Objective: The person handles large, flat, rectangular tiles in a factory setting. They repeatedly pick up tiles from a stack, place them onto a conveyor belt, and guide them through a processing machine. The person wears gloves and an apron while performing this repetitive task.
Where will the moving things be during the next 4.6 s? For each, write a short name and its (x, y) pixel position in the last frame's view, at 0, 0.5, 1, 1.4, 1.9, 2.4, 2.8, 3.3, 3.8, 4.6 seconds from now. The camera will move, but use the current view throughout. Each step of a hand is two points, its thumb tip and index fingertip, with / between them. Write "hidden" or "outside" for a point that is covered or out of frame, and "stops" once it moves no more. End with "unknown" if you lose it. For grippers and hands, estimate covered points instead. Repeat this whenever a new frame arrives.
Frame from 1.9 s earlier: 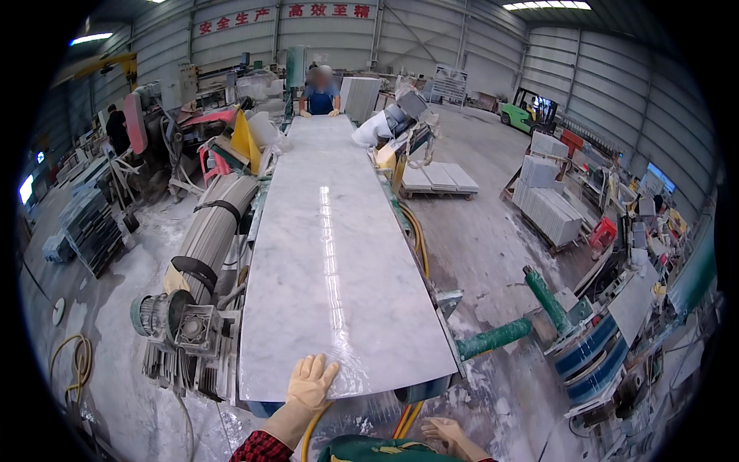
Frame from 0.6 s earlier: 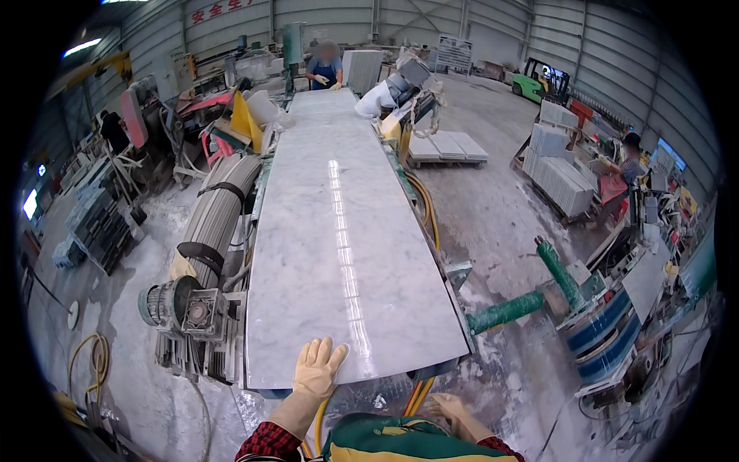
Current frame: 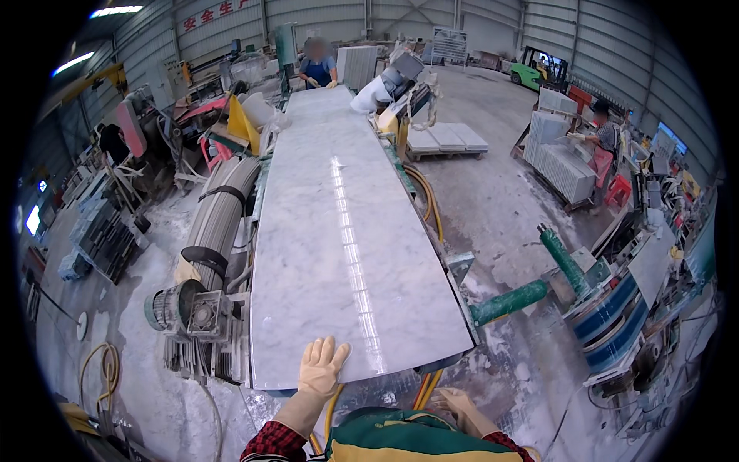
white marble tile: (356, 330) (356, 330) (356, 330) (366, 322) (369, 312) (365, 322) (367, 335) (368, 351) (364, 333) (524, 299)
left hand: (337, 371)/(347, 346) (339, 373)/(347, 348) (328, 373)/(342, 349) (310, 371)/(326, 344) (289, 369)/(313, 336) (295, 381)/(308, 342) (318, 389)/(334, 365) (329, 397)/(337, 369) (289, 296)/(277, 298) (482, 266)/(460, 270)
right hand: (440, 389)/(435, 391) (437, 387)/(432, 389) (442, 386)/(436, 388) (454, 386)/(445, 385) (445, 388)/(437, 389) (440, 386)/(433, 387) (416, 393)/(409, 392) (393, 375)/(384, 387) (393, 371)/(377, 381) (559, 327)/(551, 326)

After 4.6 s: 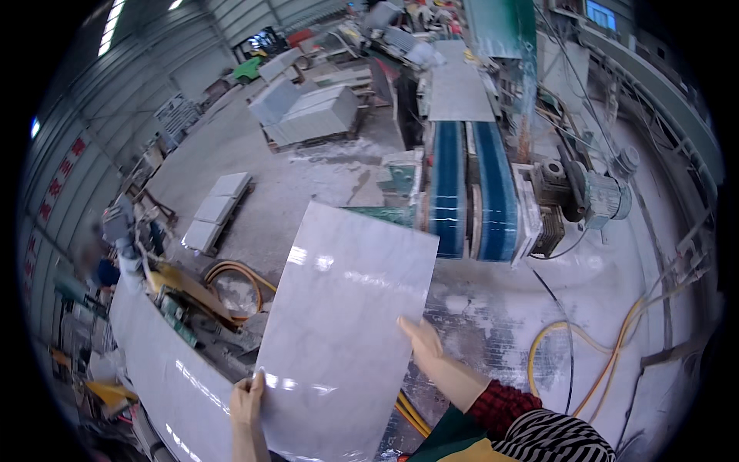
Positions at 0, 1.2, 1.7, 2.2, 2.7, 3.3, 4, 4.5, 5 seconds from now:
white marble tile: (341, 333) (467, 259) (466, 199) (467, 190) (466, 171) (465, 166) (463, 159) stops
left hand: (262, 377)/(259, 391) (408, 290)/(409, 299) (416, 222)/(410, 227) (430, 259)/(431, 274) (431, 231)/(440, 245) (431, 220)/(442, 236) (434, 215)/(443, 228) (433, 219)/(442, 235) (423, 226)/(437, 242)
right hand: (399, 318)/(396, 315) (515, 346)/(500, 358) (517, 259)/(506, 270) (517, 262)/(501, 275) (513, 230)/(498, 245) (513, 222)/(500, 235) (515, 217)/(503, 231) (510, 226)/(499, 245) (444, 185)/(446, 184)

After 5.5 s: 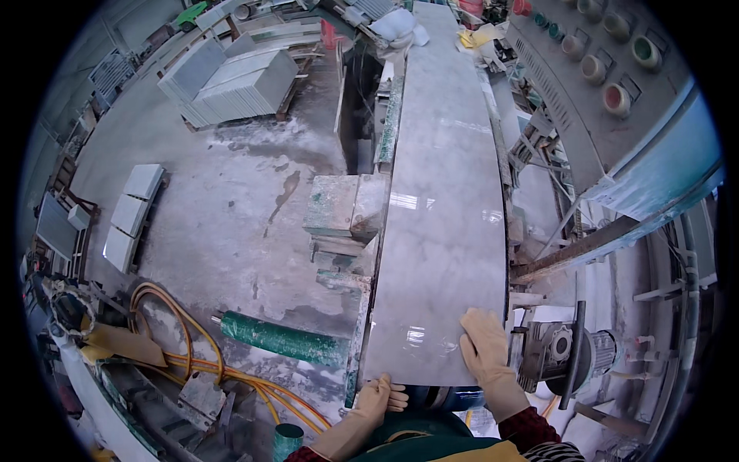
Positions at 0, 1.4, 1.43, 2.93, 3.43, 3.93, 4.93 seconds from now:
white marble tile: (439, 275) (438, 249) (439, 248) (438, 237) (438, 245) (458, 298) (456, 316)
left hand: (386, 372)/(400, 388) (396, 362)/(400, 344) (398, 360)/(403, 340) (411, 345)/(420, 324) (289, 455)/(283, 446) outside outside
right hand: (466, 338)/(465, 322) (457, 310)/(469, 287) (455, 307)/(469, 283) (463, 266)/(477, 242) (453, 242)/(464, 226) (385, 309)/(378, 288) (381, 326)/(376, 320)

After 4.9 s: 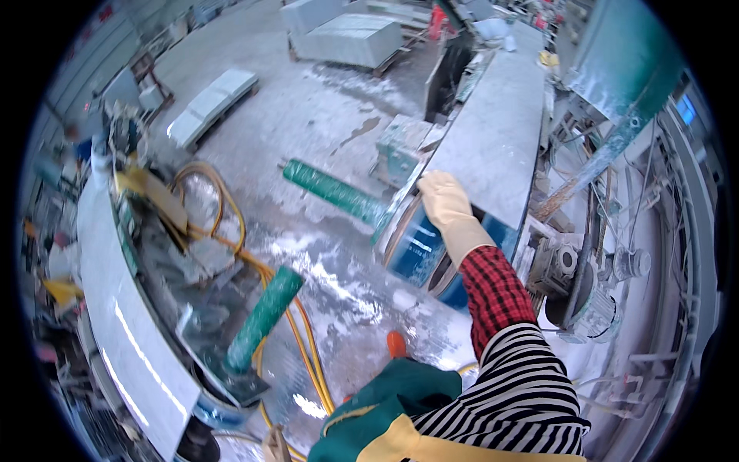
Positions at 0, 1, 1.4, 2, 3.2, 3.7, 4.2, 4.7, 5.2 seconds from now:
white marble tile: (491, 167) (421, 170) stops
white marble tile: (150, 383) (150, 383) (150, 383) (150, 383) (150, 383) (176, 391) (162, 427) (156, 424) (156, 419)
left hand: (277, 427)/(277, 423) (322, 410)/(322, 407) (313, 427)/(313, 420) outside outside outside (177, 435)/(164, 424) (162, 417)/(150, 406) (160, 412)/(147, 400)
right hand: (427, 190)/(424, 186) (412, 188)/(401, 179) (358, 281)/(345, 270) (261, 408)/(260, 403) (192, 400)/(198, 404) (213, 380)/(218, 381) (210, 403)/(220, 399) (209, 412)/(216, 406) (218, 423)/(219, 412)

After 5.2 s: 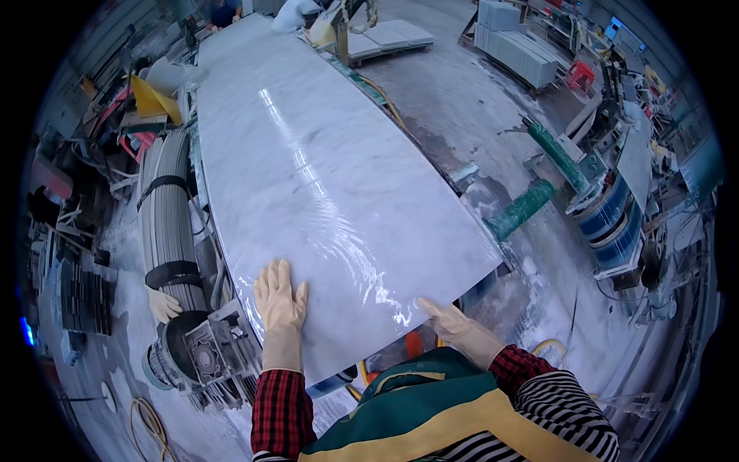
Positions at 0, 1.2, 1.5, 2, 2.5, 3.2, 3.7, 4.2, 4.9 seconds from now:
white marble tile: (360, 281) (355, 283) (355, 283) (361, 289) (359, 291) (363, 298) (364, 297) (366, 296) (367, 309)
left hand: (302, 286)/(283, 263) (297, 290)/(283, 271) (295, 292)/(283, 272) (297, 293)/(285, 275) (300, 296)/(288, 278) (301, 300)/(288, 283) (306, 300)/(292, 283) stops
right hand: (419, 311)/(414, 300) (422, 313)/(417, 306) (429, 321)/(416, 306) (434, 323)/(419, 310) (429, 327)/(421, 310) (430, 329)/(421, 312) (430, 324)/(425, 313) (433, 333)/(428, 316) (439, 332)/(430, 320)

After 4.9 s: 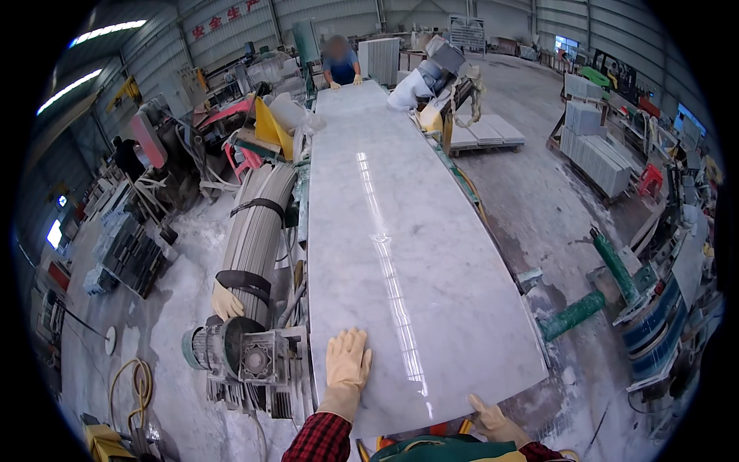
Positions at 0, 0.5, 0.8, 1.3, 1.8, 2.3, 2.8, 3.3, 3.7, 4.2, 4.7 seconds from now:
white marble tile: (421, 367) (426, 370) (425, 368) (423, 372) (421, 370) (423, 374) (420, 383) (427, 374) (429, 377) stops
left hand: (369, 351)/(363, 333) (371, 351)/(364, 333) (369, 353)/(365, 336) (309, 382)/(308, 368) (311, 374)/(314, 360) (314, 385)/(316, 373) (346, 456)/(327, 434) (335, 441)/(317, 418) (342, 446)/(326, 421) (338, 417)/(318, 393) (330, 361)/(322, 350)
right hand: (471, 411)/(467, 397) (469, 409)/(468, 396) (471, 408)/(469, 394) (479, 394)/(468, 389) (482, 393)/(468, 394) (485, 390)/(471, 394) (489, 384)/(473, 402) (485, 389)/(472, 396) (481, 396)/(471, 403) (489, 400)/(475, 414) (491, 403)/(478, 413)

